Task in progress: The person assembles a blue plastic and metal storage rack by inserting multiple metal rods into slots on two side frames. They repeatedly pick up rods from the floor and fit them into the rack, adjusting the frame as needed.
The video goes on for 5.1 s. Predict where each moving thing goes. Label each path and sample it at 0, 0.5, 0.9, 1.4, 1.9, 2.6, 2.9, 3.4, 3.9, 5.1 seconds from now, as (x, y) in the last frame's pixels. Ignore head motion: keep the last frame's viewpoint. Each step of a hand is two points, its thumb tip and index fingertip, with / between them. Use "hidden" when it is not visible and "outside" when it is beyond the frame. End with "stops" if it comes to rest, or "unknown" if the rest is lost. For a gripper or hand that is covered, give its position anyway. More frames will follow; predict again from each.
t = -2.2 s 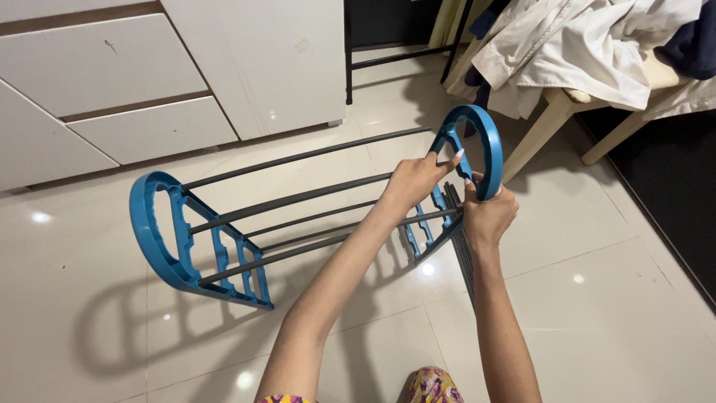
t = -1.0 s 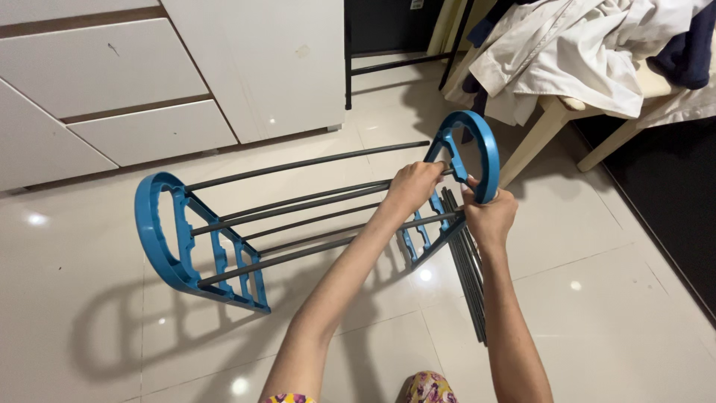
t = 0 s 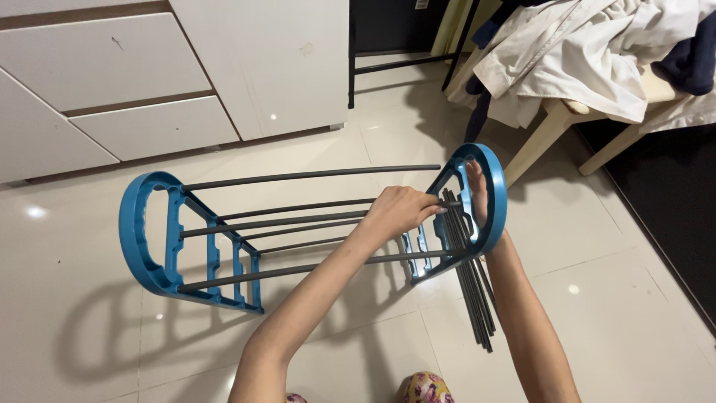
left hand: (444, 211)/(433, 211) (443, 210)/(433, 209) (421, 162)/(424, 155) (412, 157)/(438, 151) (412, 158)/(441, 152) (412, 159)/(433, 150) (414, 155)/(435, 146) (413, 155)/(432, 148) (413, 157)/(432, 148) (424, 153)/(445, 141)
right hand: (481, 165)/(467, 156) (464, 165)/(450, 169) (443, 167)/(447, 163) (446, 153)/(450, 153) (450, 155)/(449, 154) (451, 155)/(450, 154) (454, 156)/(451, 162) (456, 156)/(454, 160) (461, 158)/(457, 165) (455, 155)/(457, 157)

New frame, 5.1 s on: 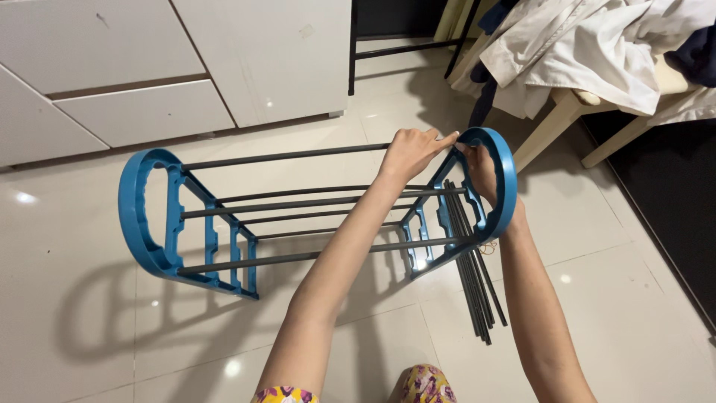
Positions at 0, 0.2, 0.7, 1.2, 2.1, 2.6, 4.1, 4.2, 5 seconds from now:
left hand: (431, 144)/(454, 132) (431, 147)/(446, 144) (431, 146)/(449, 139) (429, 145)/(446, 140) (427, 147)/(449, 136) (426, 144)/(444, 137) (433, 153)/(432, 152) (437, 156)/(428, 150) (432, 148)/(420, 144)
right hand: (464, 147)/(466, 149) (462, 145)/(463, 152) (461, 145)/(463, 149) (466, 145)/(465, 151) (469, 145)/(465, 150) (470, 146)/(466, 158) (454, 146)/(456, 149) (456, 146)/(453, 149) (459, 138)/(455, 139)

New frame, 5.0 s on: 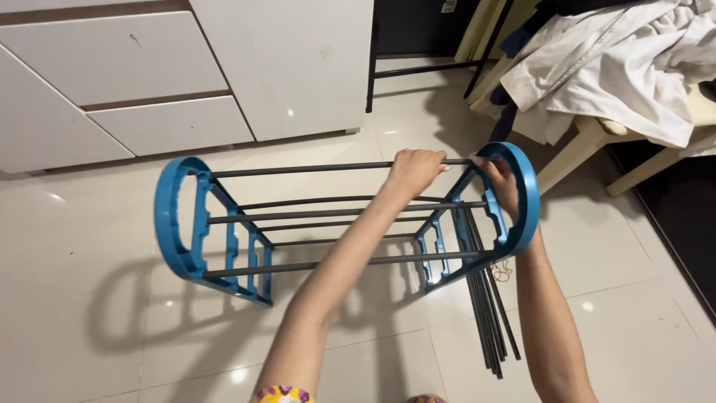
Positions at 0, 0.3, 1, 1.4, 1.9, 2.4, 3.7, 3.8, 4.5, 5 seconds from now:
blue plastic and metal rack: (345, 219) (346, 216) (351, 220) (353, 206) (355, 205) (355, 205) (352, 262) stops
left hand: (449, 168)/(437, 164) (422, 177)/(417, 143) (349, 262)/(338, 247) (348, 242)/(335, 233) (352, 247)/(338, 233) (315, 287)/(318, 270) (274, 257)/(273, 267) (276, 257)/(275, 266) (337, 314)/(340, 261) (339, 316)/(340, 261)
right hand: (477, 160)/(473, 160) (493, 166)/(490, 163) (406, 249)/(423, 227) (409, 229)/(425, 225) (409, 237)/(428, 226) (457, 255)/(489, 245) (437, 221)/(449, 224) (433, 220)/(445, 224) (371, 313)/(366, 257) (373, 314)/(366, 261)

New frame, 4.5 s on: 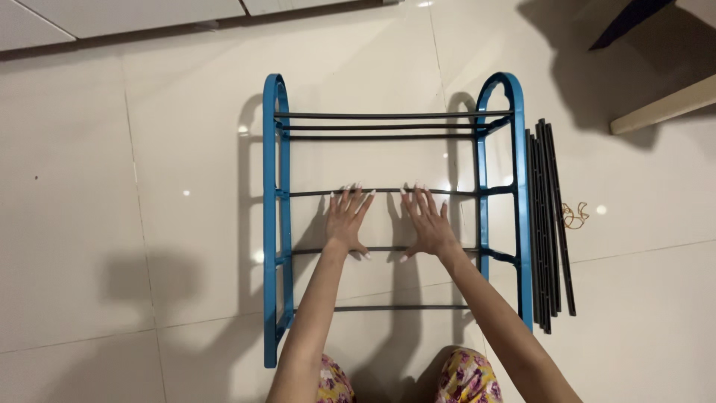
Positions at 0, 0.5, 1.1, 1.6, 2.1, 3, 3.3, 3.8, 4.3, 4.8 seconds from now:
blue plastic and metal rack: (389, 210) (389, 210) (389, 210) (389, 210) (389, 210) (389, 210) (389, 210) (389, 210) (386, 220) (412, 181)
dark metal rod: hidden hidden hidden hidden hidden (554, 215) (572, 211) (519, 160) (496, 164) (566, 139)
left hand: (364, 256)/(370, 194) (366, 259)/(370, 196) (390, 233)/(383, 195) (479, 223)/(484, 188) (545, 248)/(556, 211) (549, 228)/(542, 222) (562, 223)/(561, 209) (433, 183)/(444, 166) (286, 197)/(259, 181) (273, 162)/(262, 149)
right hand: (405, 262)/(404, 195) (407, 263)/(404, 199) (411, 238)/(417, 199) (499, 222)/(521, 200) (561, 255)/(583, 238) (548, 248)/(552, 247) (568, 245)/(572, 243) (514, 205)/(531, 206) (501, 208)/(510, 207) (559, 202)/(568, 205)

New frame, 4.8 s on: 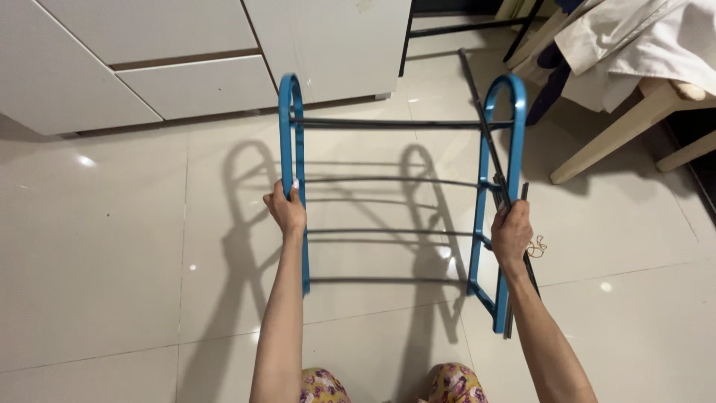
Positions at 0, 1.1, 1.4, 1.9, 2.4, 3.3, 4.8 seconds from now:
blue plastic and metal rack: (394, 196) (395, 173) (396, 174) (411, 169) stops
dark metal rod: (496, 160) (419, 222) (399, 228) (402, 228) (406, 234) (418, 220) (423, 209)
left hand: (293, 187)/(286, 179) (286, 202)/(276, 191) (283, 212)/(273, 205) (302, 219)/(294, 222) (297, 214)/(282, 204) (297, 218)/(287, 210) (300, 212)/(294, 202)
right hand: (502, 205)/(509, 208) (442, 240)/(441, 235) (419, 247)/(421, 237) (424, 242)/(426, 234) (423, 244)/(431, 240) (423, 224)/(436, 226) (426, 214)/(448, 218)

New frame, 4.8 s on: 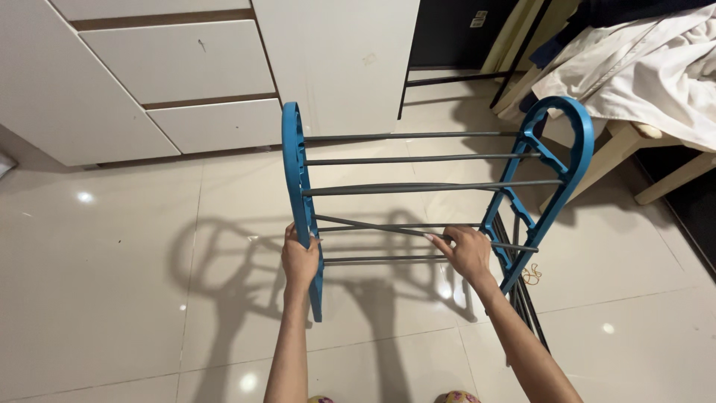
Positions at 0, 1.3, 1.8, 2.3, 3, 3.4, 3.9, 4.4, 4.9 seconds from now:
dark metal rod: (425, 234) (428, 220) (426, 220) (426, 224) (433, 221) (429, 221) stops
right hand: (429, 238)/(448, 243) (419, 224)/(446, 228) (425, 232)/(457, 229) (422, 235)/(450, 231) (408, 225)/(418, 222) (396, 226)/(405, 221) stops

